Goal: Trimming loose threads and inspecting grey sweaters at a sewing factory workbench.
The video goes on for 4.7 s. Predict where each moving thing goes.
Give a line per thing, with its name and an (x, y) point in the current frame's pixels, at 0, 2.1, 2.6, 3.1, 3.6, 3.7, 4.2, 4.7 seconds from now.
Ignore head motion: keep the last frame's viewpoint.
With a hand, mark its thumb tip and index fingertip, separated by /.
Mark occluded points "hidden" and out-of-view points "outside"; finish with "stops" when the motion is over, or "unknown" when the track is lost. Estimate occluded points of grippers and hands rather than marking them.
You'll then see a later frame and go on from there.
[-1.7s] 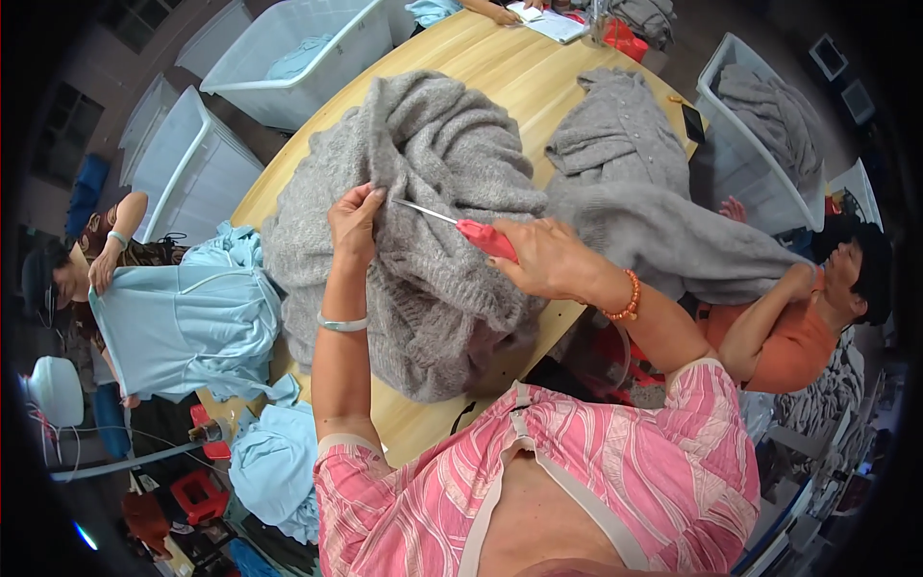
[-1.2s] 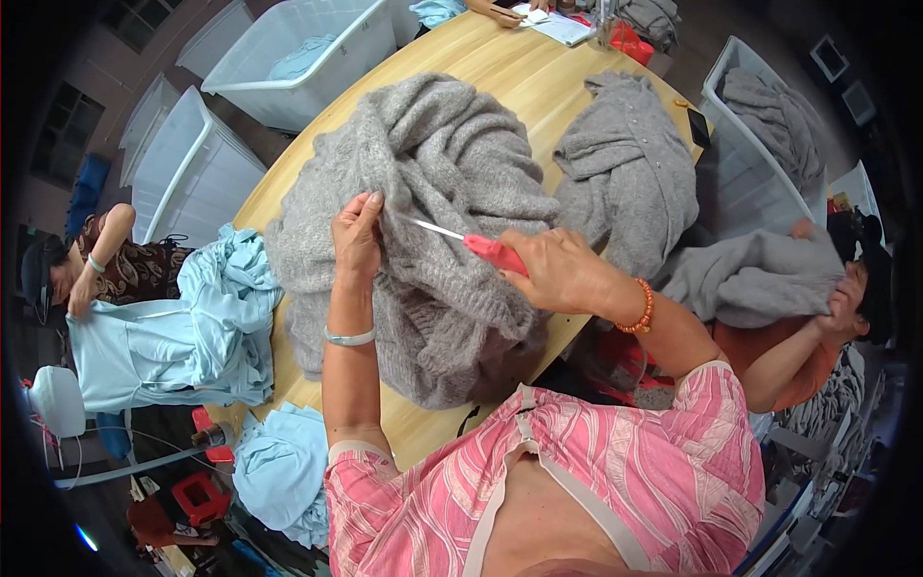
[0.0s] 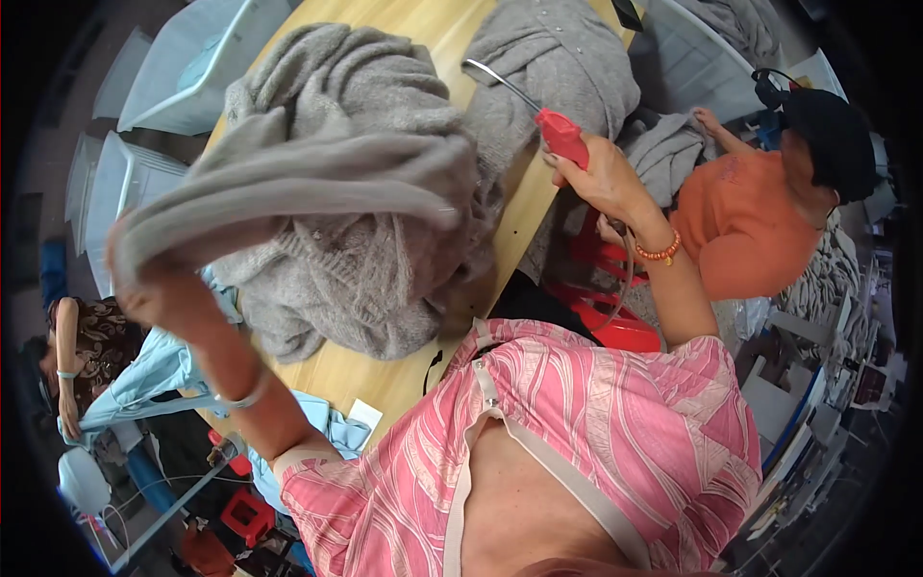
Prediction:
red-handled air blow gun: (555, 130) (398, 133) (362, 113) (354, 115) (405, 152) (421, 159) (537, 87) (608, 54)
grey knit cardigan: (339, 180) (327, 145) (312, 138) (354, 102) (321, 152) (323, 156) (408, 105) (536, 58)
left hand: (160, 244)/(144, 215) (268, 145)/(271, 132) (226, 119)/(227, 120) (241, 136)/(250, 119) (225, 234)/(209, 238) (247, 246)/(244, 249) outside (456, 112)/(450, 76)
right hand: (555, 157)/(561, 158) (422, 146)/(420, 123) (390, 128)/(386, 104) (397, 128)/(401, 113) (428, 168)/(426, 148) (441, 178)/(438, 158) (352, 62)/(317, 27) (582, 34)/(584, 31)

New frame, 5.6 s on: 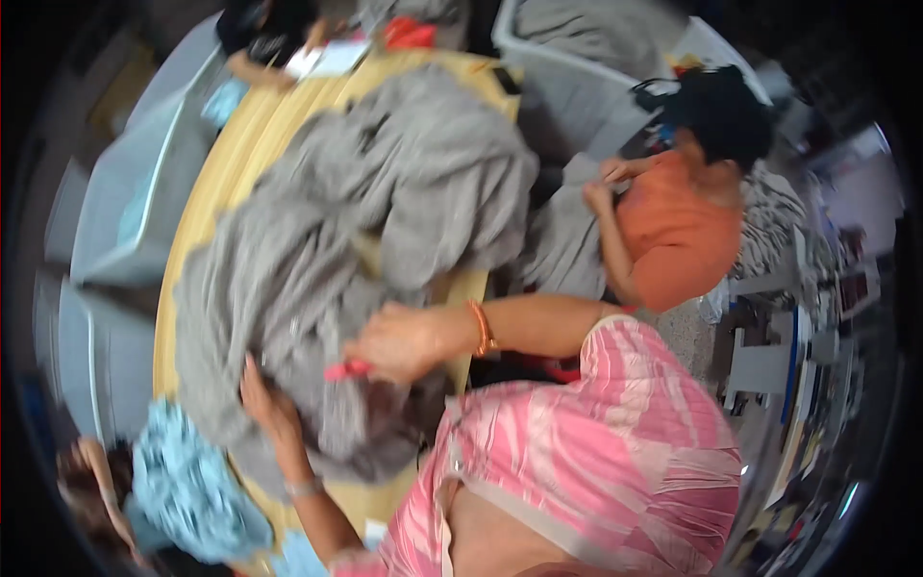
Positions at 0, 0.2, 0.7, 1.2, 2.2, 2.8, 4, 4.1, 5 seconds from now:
red-handled air blow gun: (343, 371) (350, 370) (386, 346) (438, 327) (465, 355) (450, 358) (459, 394) (461, 392) hidden
grey knit cardigan: (296, 332) (293, 328) (299, 342) (291, 328) (308, 312) (325, 305) (314, 319) (314, 313) (413, 135)
left hand: (264, 379)/(248, 352) (263, 382)/(251, 362) (270, 364)/(266, 357) (370, 356)/(353, 341) (375, 321)/(380, 314) (358, 346)/(363, 339) (371, 400)/(372, 391) (369, 403)/(367, 392) (480, 199)/(472, 195)
right hand: (382, 373)/(367, 357) (383, 380)/(359, 357) (410, 363)/(396, 337) (460, 338)/(457, 319) (490, 369)/(490, 348) (481, 370)/(485, 349) (488, 412)/(486, 395) (487, 405)/(486, 388) (488, 93)/(497, 83)

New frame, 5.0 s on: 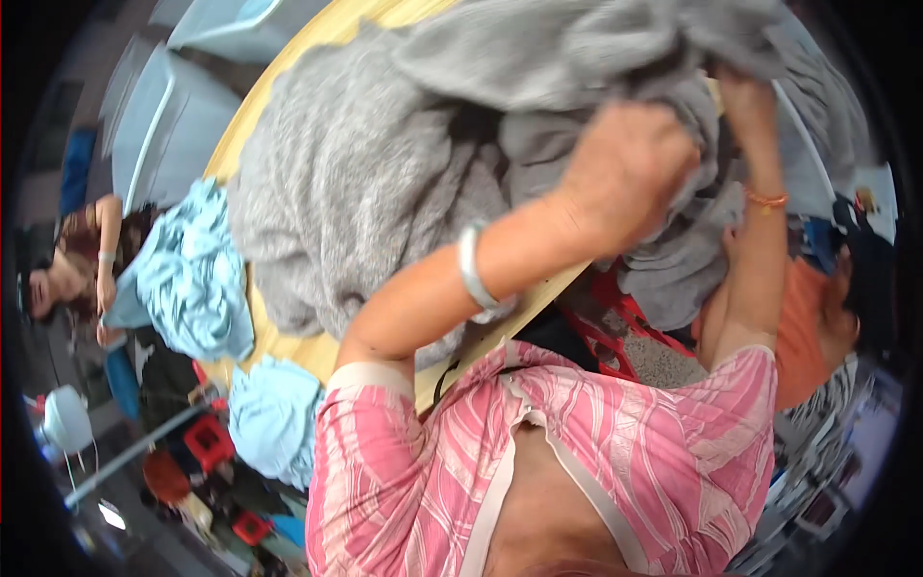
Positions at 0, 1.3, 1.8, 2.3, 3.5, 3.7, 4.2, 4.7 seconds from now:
red-handled air blow gun: hidden (514, 265) (534, 247) (549, 311) (494, 152) (474, 135) (500, 142) (413, 145)
grey knit cardigan: (606, 50) (609, 93) stops
grey knit cardigan: (353, 188) (355, 191) (360, 183) (371, 187) (387, 129) (383, 126) (383, 116) (373, 124)
left hand: (670, 173)/(668, 164) (396, 219)/(392, 209) (429, 235)/(435, 230) (431, 226)/(436, 212) (374, 107)/(356, 81) (370, 105)/(354, 86) (319, 107)/(315, 96) (319, 113)/(308, 105)
right hand: (707, 68)/(718, 65) (529, 285)/(519, 239) (542, 276)/(529, 233) (562, 334)/(561, 297) (508, 181)/(517, 159) (496, 166)/(503, 144) (516, 166)/(523, 148) (444, 166)/(449, 146)

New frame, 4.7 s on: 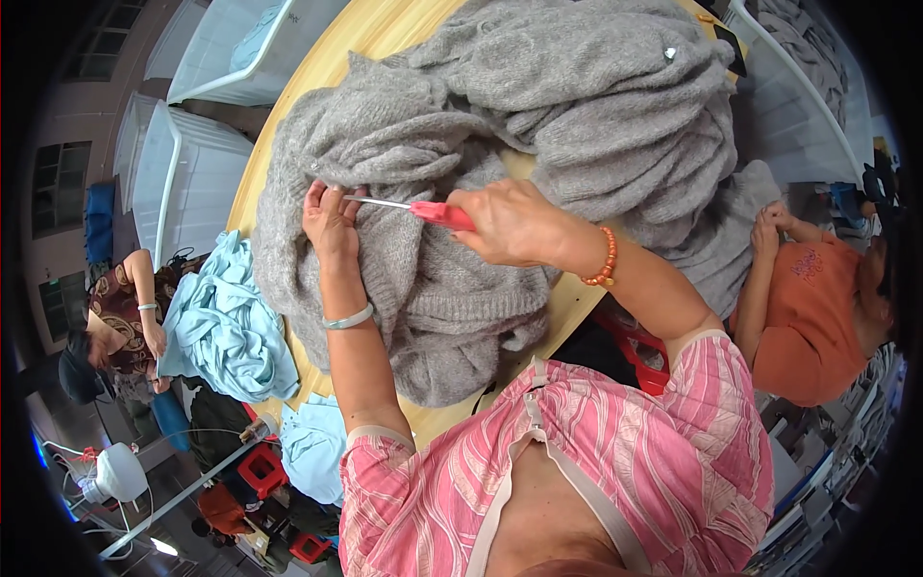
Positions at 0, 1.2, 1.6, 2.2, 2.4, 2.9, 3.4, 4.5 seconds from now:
red-handled air blow gun: (431, 212) (461, 147) (431, 156) (539, 262) (483, 265) (445, 248) (507, 156) (604, 333)
grey knit cardigan: (389, 195) (397, 179) (406, 211) (381, 261) (364, 306) (405, 272) (428, 231) (464, 224)
left hand: (336, 182)/(323, 174) (310, 134)/(309, 130) (343, 141)/(343, 133) (388, 341)/(365, 334) (418, 338)/(399, 327) (555, 363)/(568, 346) (525, 326)/(494, 299) (494, 259)/(495, 253)
right hand: (465, 229)/(467, 207) (477, 170)/(482, 146) (455, 181)/(463, 157) (543, 285)/(537, 253) (496, 292)/(487, 258) (458, 286)/(469, 246) (500, 201)/(514, 190) (602, 358)/(619, 339)

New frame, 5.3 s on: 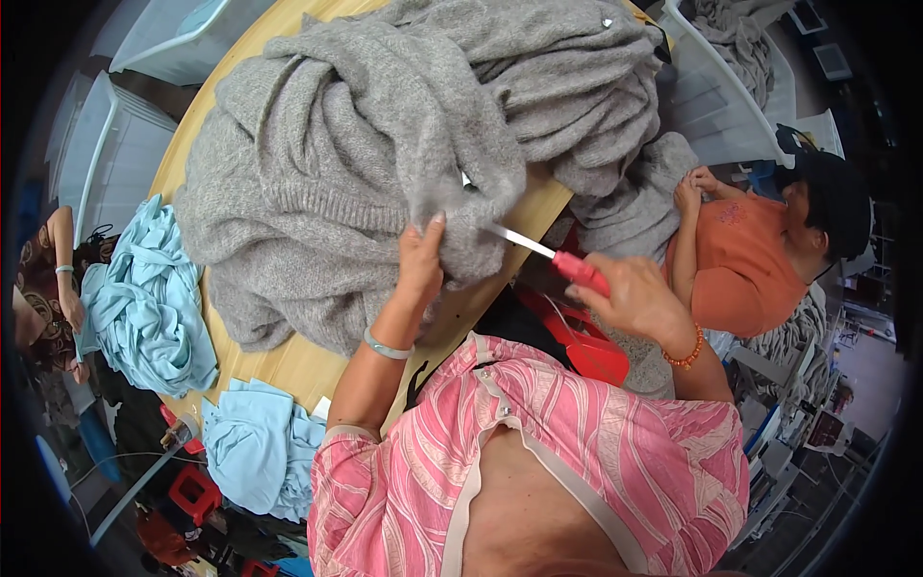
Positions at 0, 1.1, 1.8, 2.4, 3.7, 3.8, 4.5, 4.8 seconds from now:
red-handled air blow gun: (571, 267) (566, 221) (615, 157) (649, 111) (405, 158) (404, 159) (425, 235) (441, 262)
grey knit cardigan: (397, 144) (398, 105) outside (532, 65) stops
left hand: (434, 209)/(444, 208) (450, 110)/(406, 89) unknown
right hand: (573, 293)/(591, 278) (581, 243)/(594, 232) outside (643, 122)/(651, 108) (441, 177)/(450, 166) (440, 177)/(450, 165) (453, 255)/(465, 238) (469, 289)/(478, 271)

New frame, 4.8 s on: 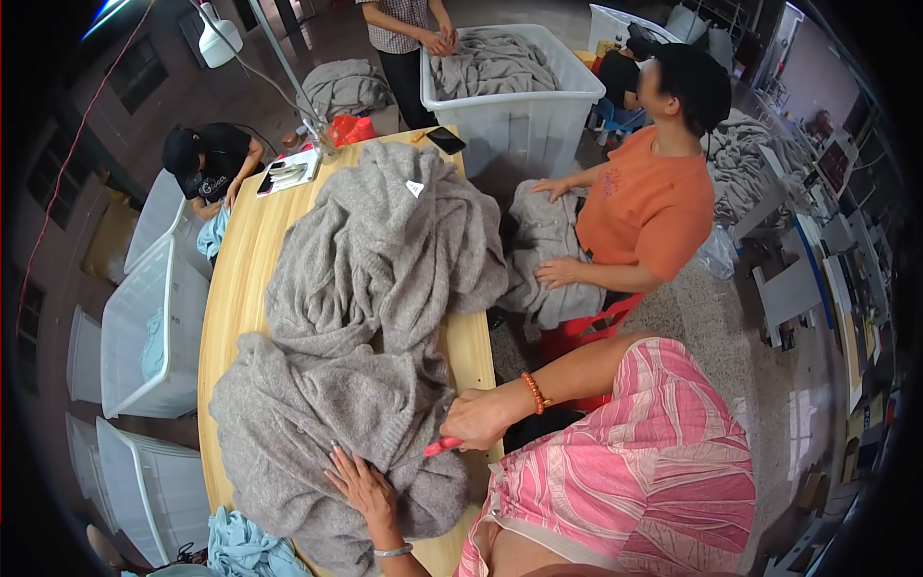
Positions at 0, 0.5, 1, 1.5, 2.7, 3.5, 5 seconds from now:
red-handled air blow gun: (437, 447) (443, 472) (423, 425) (452, 356) (431, 404) (437, 408) (412, 418)
grey knit cardigan: (329, 433) (329, 433) (326, 452) (329, 438) (336, 455) (332, 454) (328, 462)
left hand: (368, 470)/(351, 450) (395, 504)/(374, 490) (319, 439)/(299, 425) (419, 445)/(390, 414) (391, 519)/(381, 519) (354, 446)/(318, 434) (350, 443)/(325, 433)
right hand: (468, 449)/(466, 434) (469, 468)/(466, 455) (443, 431)/(433, 415) (462, 368)/(468, 356) (450, 410)/(445, 397) (457, 414)/(453, 397) (436, 431)/(431, 415)

